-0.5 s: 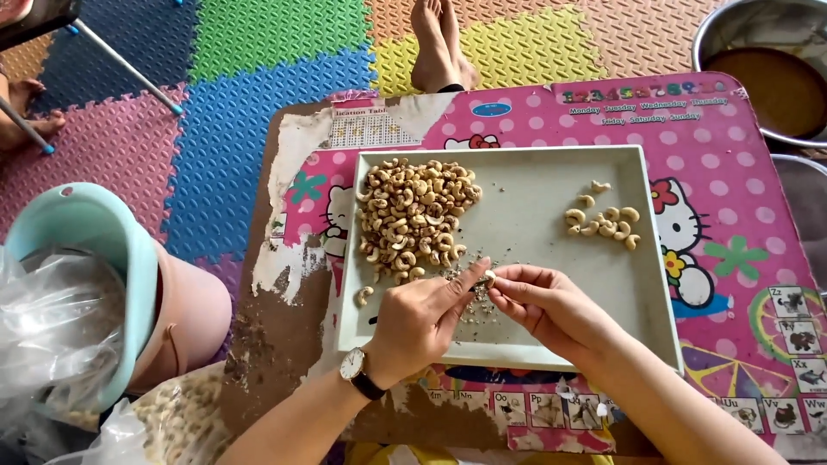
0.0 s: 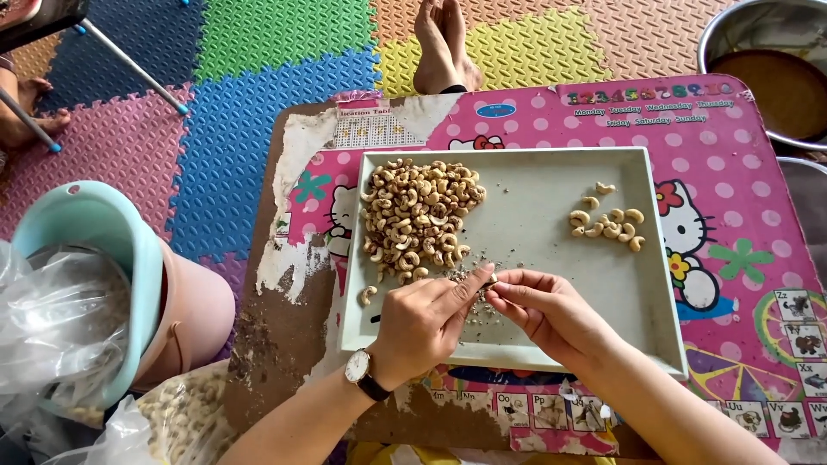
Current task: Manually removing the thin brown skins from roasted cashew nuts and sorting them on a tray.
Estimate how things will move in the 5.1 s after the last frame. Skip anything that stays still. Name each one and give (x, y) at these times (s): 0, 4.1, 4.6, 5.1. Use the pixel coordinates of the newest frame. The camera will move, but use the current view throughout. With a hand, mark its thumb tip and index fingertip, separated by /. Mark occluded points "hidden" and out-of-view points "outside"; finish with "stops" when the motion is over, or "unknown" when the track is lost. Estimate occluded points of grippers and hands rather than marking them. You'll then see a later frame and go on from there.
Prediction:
small black-handled knife: (457, 306) (469, 281) (468, 284) (445, 255)
left hand: (471, 295)/(491, 269) (473, 287)/(467, 279) (471, 291)/(467, 279) (458, 258)/(457, 246)
right hand: (504, 288)/(496, 277) (503, 317)/(495, 321) unknown

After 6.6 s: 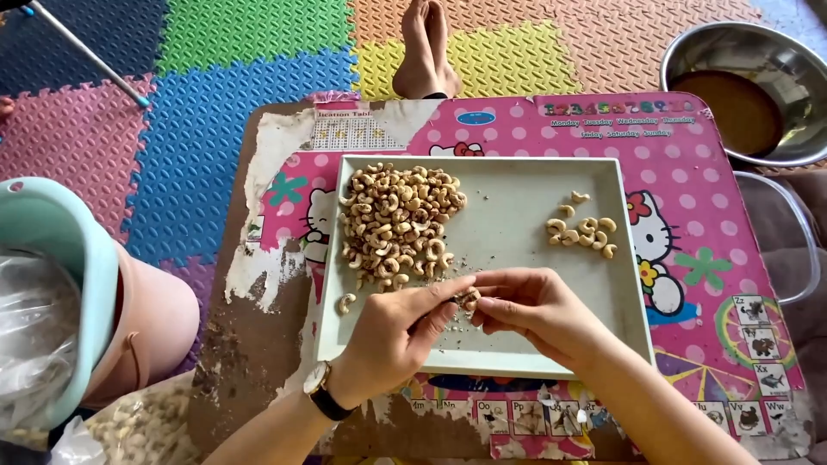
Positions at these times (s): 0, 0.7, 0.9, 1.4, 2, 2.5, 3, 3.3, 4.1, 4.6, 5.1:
cashew nut: (469, 298) (481, 301) (484, 302) (488, 303) (487, 303) (485, 302) (483, 301) (481, 304) stops
left hand: (455, 312)/(473, 277) (451, 316)/(481, 293) (450, 319)/(480, 294) (452, 325)/(486, 296) (453, 323)/(486, 299) (449, 318)/(486, 295) (452, 316)/(482, 293) stops

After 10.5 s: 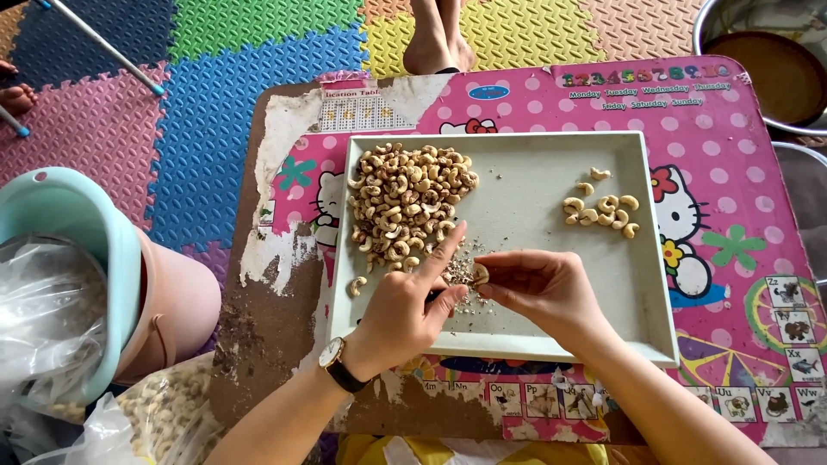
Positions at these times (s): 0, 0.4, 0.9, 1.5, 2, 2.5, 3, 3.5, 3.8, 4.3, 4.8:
small black-handled knife: (437, 292) (442, 282) (453, 293) (458, 290) (454, 289) (455, 291) (454, 292) (447, 283) (453, 288) stops
left hand: (467, 285)/(468, 224) (460, 283)/(471, 237) (459, 295)/(484, 275) (462, 289)/(484, 263) (461, 284)/(487, 265) (456, 286)/(484, 270) stops

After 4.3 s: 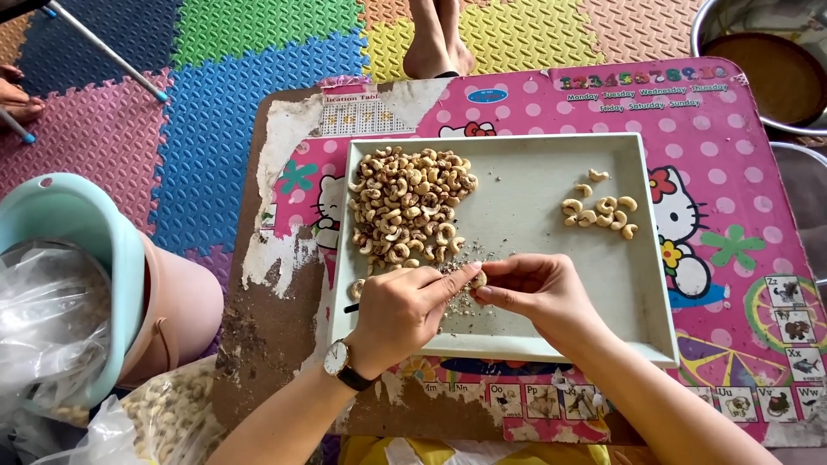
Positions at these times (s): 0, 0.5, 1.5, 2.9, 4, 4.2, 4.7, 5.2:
left hand: (453, 287)/(482, 267) (456, 286)/(481, 266) (454, 288)/(478, 270) (466, 292)/(487, 260) (457, 284)/(461, 276) (458, 283)/(460, 274) (457, 285)/(466, 282) (462, 292)/(471, 300)
right hand: (480, 297)/(482, 269) (481, 296)/(482, 268) (479, 297)/(480, 270) (502, 278)/(489, 268) (500, 272)/(485, 263) (501, 273)/(488, 263) (501, 276)/(488, 266) (501, 283)/(488, 275)

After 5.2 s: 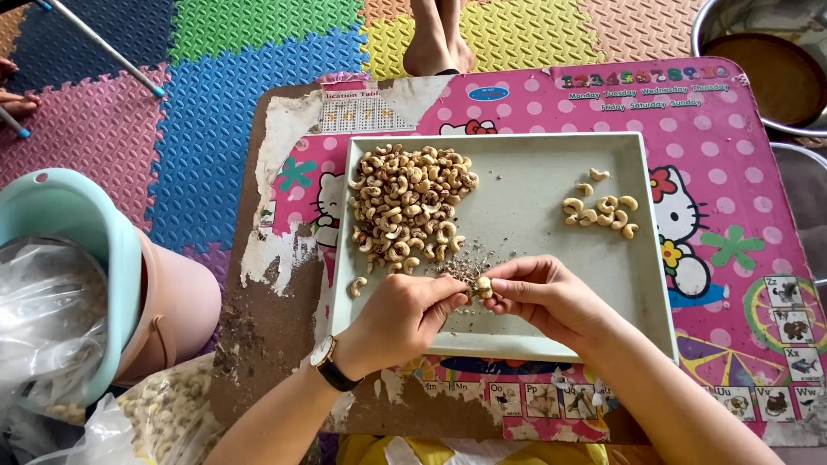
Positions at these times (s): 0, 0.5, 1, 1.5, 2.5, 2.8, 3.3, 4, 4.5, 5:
left hand: (462, 293)/(471, 301) (466, 294)/(469, 288) (465, 295)/(471, 287) (469, 299)/(472, 306) (465, 298)/(467, 294) (466, 290)/(465, 287) (469, 299)/(478, 287) (464, 293)/(488, 263) stops
right hand: (499, 284)/(486, 275) (505, 279)/(492, 273) (504, 279)/(492, 272) (500, 290)/(491, 283) (498, 283)/(487, 280) (501, 277)/(488, 274) (507, 278)/(498, 267) (501, 286)/(494, 258) stops

